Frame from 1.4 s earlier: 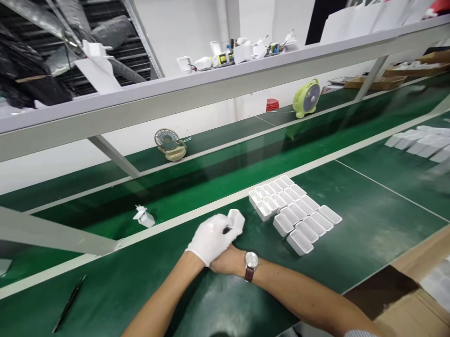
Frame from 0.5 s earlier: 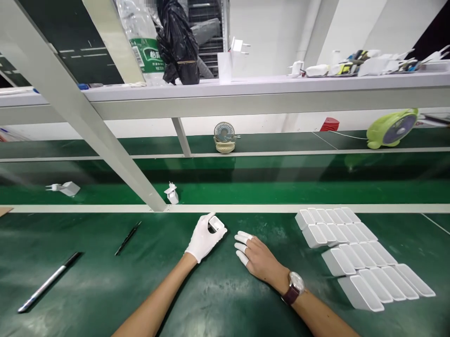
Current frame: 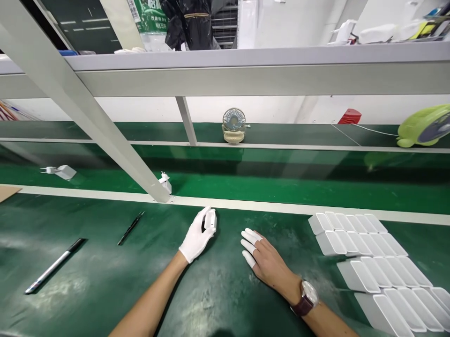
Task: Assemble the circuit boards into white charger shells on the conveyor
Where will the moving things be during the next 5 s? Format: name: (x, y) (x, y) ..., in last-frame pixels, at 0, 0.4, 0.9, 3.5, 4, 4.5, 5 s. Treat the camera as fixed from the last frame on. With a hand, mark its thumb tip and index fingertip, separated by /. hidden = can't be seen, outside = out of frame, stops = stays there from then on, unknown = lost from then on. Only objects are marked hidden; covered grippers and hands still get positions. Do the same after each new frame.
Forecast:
white charger shell: (210, 221) (210, 222) (210, 221) (206, 223) (207, 223) (204, 226) (202, 227)
left hand: (213, 227)/(210, 207) (214, 226)/(210, 206) (214, 229)/(211, 210) (212, 224)/(210, 212) (216, 224)/(209, 210) (206, 222)/(201, 210) (244, 268)/(240, 273)

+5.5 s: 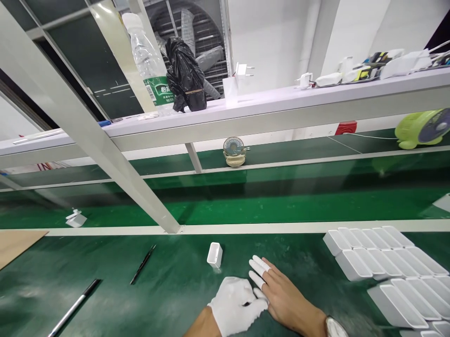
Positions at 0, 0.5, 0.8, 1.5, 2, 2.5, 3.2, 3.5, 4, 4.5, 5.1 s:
left hand: (260, 298)/(250, 313) (261, 290)/(253, 304) (267, 291)/(257, 304) (259, 294)/(267, 297) (255, 298)/(265, 299) (252, 299)/(263, 299) (258, 299)/(272, 300) (261, 294)/(273, 299) (259, 292)/(272, 299) (261, 282)/(269, 293) (257, 295)/(269, 300)
right hand: (267, 293)/(253, 279) (270, 292)/(252, 274) (270, 291)/(254, 278) (275, 296)/(266, 296) (275, 297)/(266, 297) (276, 295)/(258, 285) (279, 298)/(262, 290) (283, 304)/(267, 300) (279, 301)/(267, 297) (266, 291)/(258, 274) (270, 298)/(265, 295)

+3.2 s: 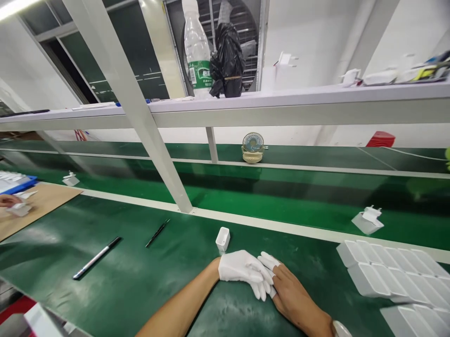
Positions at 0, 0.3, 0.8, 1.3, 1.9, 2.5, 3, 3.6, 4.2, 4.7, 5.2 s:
left hand: (262, 281)/(274, 285) (265, 277)/(275, 285) (264, 274)/(274, 284) (267, 267)/(272, 279) (261, 277)/(271, 285) (267, 282)/(275, 289) (273, 324)/(275, 305) (264, 282)/(272, 285) (267, 280)/(273, 281) (272, 266)/(281, 268) (265, 278)/(270, 280)
right hand: (279, 289)/(262, 278) (282, 294)/(266, 287) (278, 291)/(266, 285) (268, 279)/(261, 263) (270, 286)/(265, 283) (279, 290)/(264, 278) (275, 283)/(258, 266) (268, 283)/(268, 288) unknown

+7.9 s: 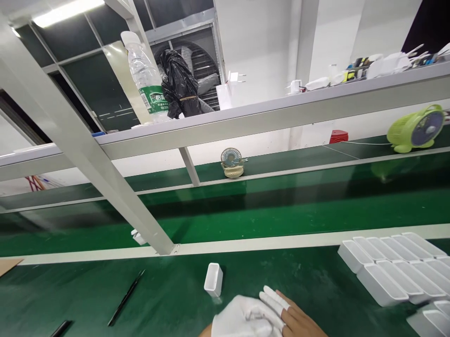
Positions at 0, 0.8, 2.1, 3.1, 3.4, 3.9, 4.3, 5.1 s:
right hand: (278, 327)/outside (281, 327)/outside outside/(267, 324) outside/(265, 312) outside/(264, 312) outside/(267, 314) outside/(263, 312) outside/(261, 310)

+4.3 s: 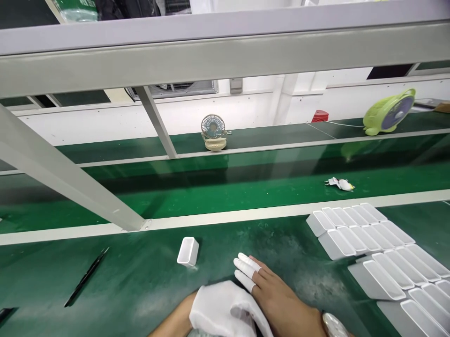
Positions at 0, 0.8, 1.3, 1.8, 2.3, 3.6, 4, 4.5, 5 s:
white charger shell: (188, 252) (188, 252) (188, 252) (188, 252) (190, 256) (194, 268) (196, 271) stops
circuit board with white plug cap: (340, 183) (340, 183) (340, 183) (340, 183) (340, 183) (255, 265) (253, 284) (257, 278) (259, 280)
left hand: (251, 284)/(259, 299) (260, 323)/(259, 325) (267, 326)/outside (173, 260)/(176, 251) (199, 255)/(195, 239) (204, 279)/(202, 250) (206, 289)/(204, 250) (207, 288)/(205, 251) (205, 301)/(197, 242)
right hand: (249, 301)/(234, 278) (250, 302)/(232, 278) (251, 303)/(236, 285) (244, 309)/(233, 286) (256, 249)/(247, 230) (271, 274)/(244, 256) (265, 321)/(254, 267) (273, 309)/(268, 298) (266, 295)/(255, 263)

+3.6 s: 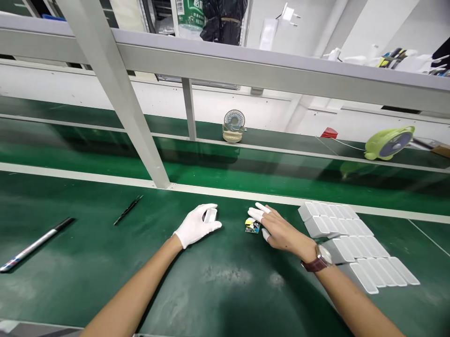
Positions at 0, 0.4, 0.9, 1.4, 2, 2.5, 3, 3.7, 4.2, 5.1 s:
white charger shell: (210, 217) (211, 220) (212, 220) (211, 220) (223, 231) (226, 238) stops
circuit board with white plug cap: (254, 226) (250, 237) (253, 235) (254, 236) (247, 232) (243, 234) (240, 234) (239, 234) (241, 230) (242, 228)
left hand: (219, 224)/(217, 208) (218, 231)/(219, 208) (219, 231)/(220, 208) (217, 237)/(214, 201) (229, 242)/(230, 216) (236, 248)/(238, 222) (236, 249)/(238, 225) (236, 250)/(238, 228) (237, 246)/(239, 226) (236, 247)/(237, 223)
right hand: (266, 231)/(249, 215) (257, 255)/(254, 225) (264, 250)/(261, 245) (259, 244)/(255, 223) (251, 247)/(251, 226) (248, 251)/(248, 228) (247, 251)/(246, 228) stops

